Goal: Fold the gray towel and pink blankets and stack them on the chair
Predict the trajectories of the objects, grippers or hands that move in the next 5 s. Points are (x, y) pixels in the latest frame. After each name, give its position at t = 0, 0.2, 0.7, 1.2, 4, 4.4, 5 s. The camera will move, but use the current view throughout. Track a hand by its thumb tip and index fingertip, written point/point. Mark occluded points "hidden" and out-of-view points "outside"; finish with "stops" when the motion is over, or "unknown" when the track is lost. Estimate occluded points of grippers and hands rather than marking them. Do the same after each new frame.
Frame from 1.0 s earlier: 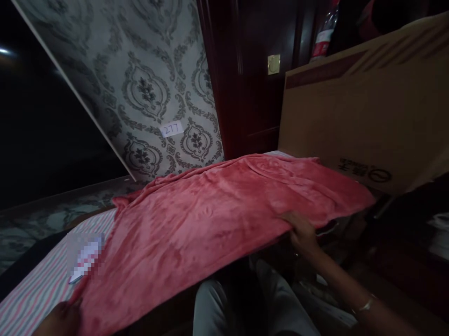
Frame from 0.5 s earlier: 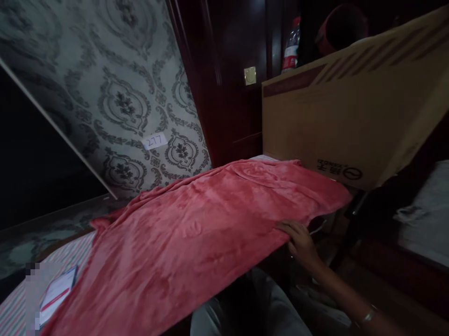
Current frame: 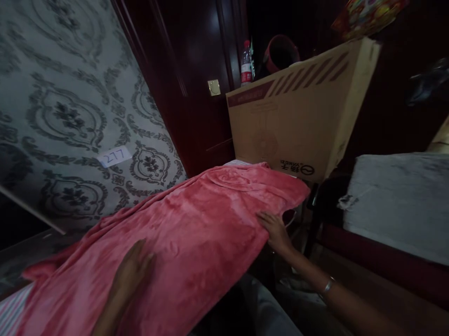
pink fleece blanket: (179, 235) (178, 231) (183, 220) hidden hidden hidden (181, 227)
left hand: (144, 256)/(139, 244) (182, 220)/(178, 210) (197, 218)/(194, 210) (196, 222)/(194, 212) (214, 221)/(219, 216) (234, 260)/(242, 237) (232, 265)/(242, 255)
right hand: (264, 227)/(255, 216) (273, 228)/(260, 224) (268, 174)/(264, 169) unknown

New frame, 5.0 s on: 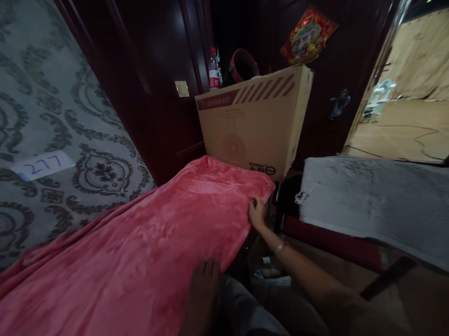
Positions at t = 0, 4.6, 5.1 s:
pink fleece blanket: (147, 247) hidden (174, 247)
right hand: (251, 201)/(249, 196) (147, 263)/(142, 256) (145, 263)/(141, 255)

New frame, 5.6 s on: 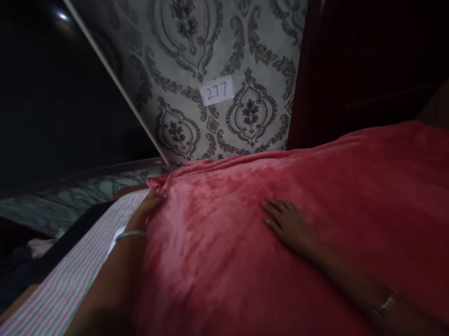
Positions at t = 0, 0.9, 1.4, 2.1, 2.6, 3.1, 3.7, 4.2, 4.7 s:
pink fleece blanket: (281, 217) (282, 224) (285, 222) (296, 228) (298, 226) (300, 231) (304, 232) (300, 233) (295, 242)
right hand: (267, 217)/(261, 205) (309, 190)/(303, 180) (319, 186)/(311, 187) (298, 192)/(293, 178) (306, 184)/(300, 184) (320, 178)/(313, 178) (323, 178)/(319, 178) (313, 185)/(309, 185) (317, 191)/(312, 195)

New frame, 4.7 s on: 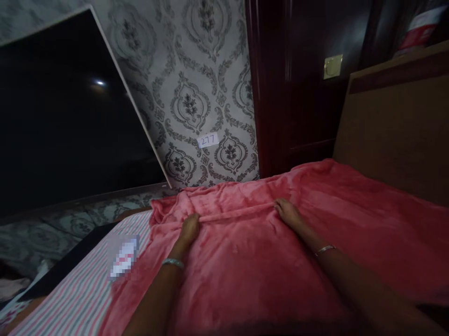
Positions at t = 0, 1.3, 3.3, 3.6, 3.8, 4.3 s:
pink fleece blanket: (263, 243) (273, 253) (266, 232) (263, 240) (264, 240) (257, 245)
left hand: (197, 220)/(201, 220) (145, 267)/(154, 253) unknown
right hand: (275, 204)/(273, 208) (329, 249)/(330, 248) (282, 138)/(290, 139) (262, 172)/(263, 173) (258, 224)/(254, 224) (285, 262)/(272, 248)

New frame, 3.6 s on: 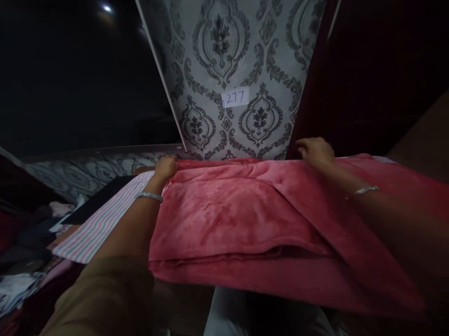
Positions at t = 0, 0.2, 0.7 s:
left hand: (185, 160)/(181, 156) (176, 192)/(177, 191) (145, 242)/(145, 245)
right hand: (297, 145)/(297, 147) (281, 204)/(274, 202) (300, 245)/(287, 229)

